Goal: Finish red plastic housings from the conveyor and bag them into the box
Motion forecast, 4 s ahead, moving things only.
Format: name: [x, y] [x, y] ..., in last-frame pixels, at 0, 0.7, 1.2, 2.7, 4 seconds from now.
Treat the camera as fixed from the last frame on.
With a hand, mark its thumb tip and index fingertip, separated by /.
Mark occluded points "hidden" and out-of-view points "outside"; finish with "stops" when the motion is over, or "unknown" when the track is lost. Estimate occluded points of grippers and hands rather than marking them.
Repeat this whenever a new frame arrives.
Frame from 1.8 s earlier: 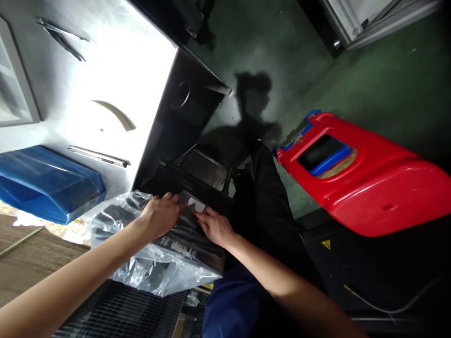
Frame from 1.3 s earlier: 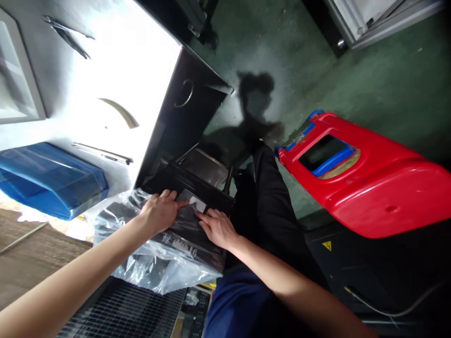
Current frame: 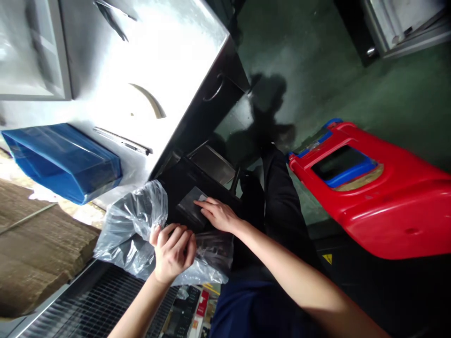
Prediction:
clear plastic liner bag: [144, 235] [144, 235] [142, 235] [140, 231] [155, 238]
left hand: [191, 236]/[192, 235] [190, 238]/[193, 234] [191, 238]/[193, 234] [191, 213]/[191, 199] [184, 206]/[186, 200]
right hand: [202, 211]/[193, 201] [200, 191]/[197, 191] [186, 195]/[194, 205] [188, 196]/[200, 207] [191, 204]/[202, 213]

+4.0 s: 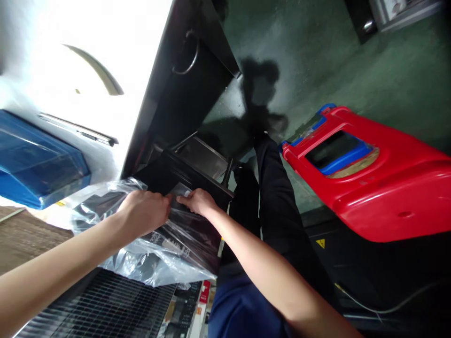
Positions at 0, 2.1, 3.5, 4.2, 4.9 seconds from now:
clear plastic liner bag: [134, 242] hidden [144, 238] [160, 230] [166, 232]
right hand: [177, 202]/[191, 211] [162, 189]/[178, 198] [180, 209]/[183, 209] [207, 239]/[190, 234] [268, 214]/[268, 210]

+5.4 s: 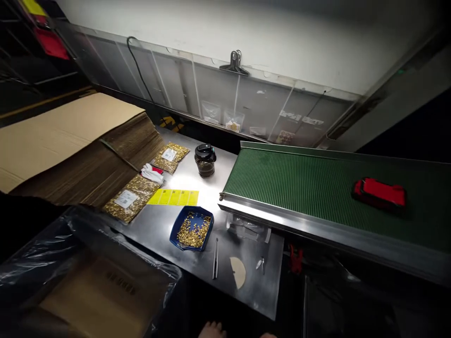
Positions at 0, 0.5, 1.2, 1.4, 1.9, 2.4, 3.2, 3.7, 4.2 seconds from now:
yellow QR code label: [192, 198] [192, 198] [187, 199] [186, 201] [187, 200] [183, 200] [180, 186] hidden hidden

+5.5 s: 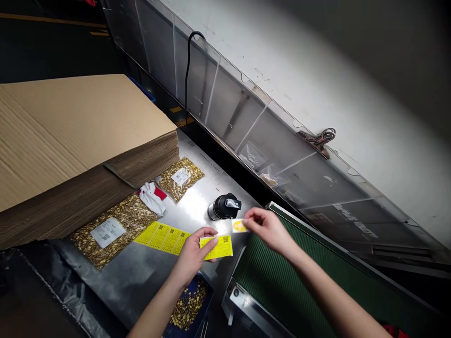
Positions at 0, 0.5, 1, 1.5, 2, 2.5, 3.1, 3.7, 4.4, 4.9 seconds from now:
clear plastic liner bag: [39, 296] [39, 296] [39, 296] [39, 296] [39, 296] [39, 296] [39, 296] [39, 296] [39, 296] outside
yellow QR code label: [216, 247] [214, 241] [208, 247] [203, 248] [203, 246] [213, 309] outside outside outside outside
small white sticker with yellow oval: [240, 225] [215, 240] [207, 246] [203, 248] [203, 245] [214, 307] outside hidden hidden hidden
small white square label: hidden hidden hidden [248, 165] [247, 170] [237, 329] outside hidden hidden hidden
left hand: [218, 239]/[216, 236] [216, 239]/[211, 228] [208, 244]/[206, 239] [203, 244]/[203, 240] [202, 243]/[201, 239] [216, 309]/[209, 290] outside unknown
right hand: [245, 218]/[246, 221] [229, 218]/[229, 215] [248, 164]/[247, 163] [247, 165]/[242, 162] [253, 178]/[251, 172] [244, 334]/[245, 331] outside outside outside outside

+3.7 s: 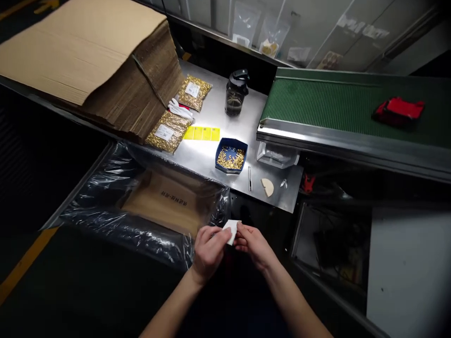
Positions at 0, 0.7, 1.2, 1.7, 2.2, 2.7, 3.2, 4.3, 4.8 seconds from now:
clear plastic liner bag: [144, 207] [144, 207] [151, 185] [148, 183] [145, 182] [143, 186] [143, 185] [149, 187] [147, 192]
yellow QR code label: [230, 232] [256, 262] [253, 261] [239, 239] [224, 215] hidden hidden hidden hidden
left hand: [227, 242]/[231, 235] [239, 244]/[242, 238] [233, 215]/[229, 216] unknown
right hand: [238, 223]/[232, 231] [261, 261]/[255, 261] [257, 261]/[251, 263] [225, 225]/[219, 224] [224, 221]/[218, 220] [220, 218]/[216, 217] [220, 217]/[216, 218] unknown

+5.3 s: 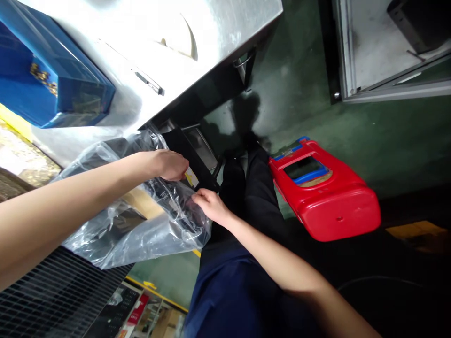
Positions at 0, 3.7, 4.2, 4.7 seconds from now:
clear plastic liner bag: [127, 207] [149, 200] stops
red plastic stool: [326, 191] hidden hidden [276, 120]
right hand: [193, 196]/[197, 204] outside outside outside

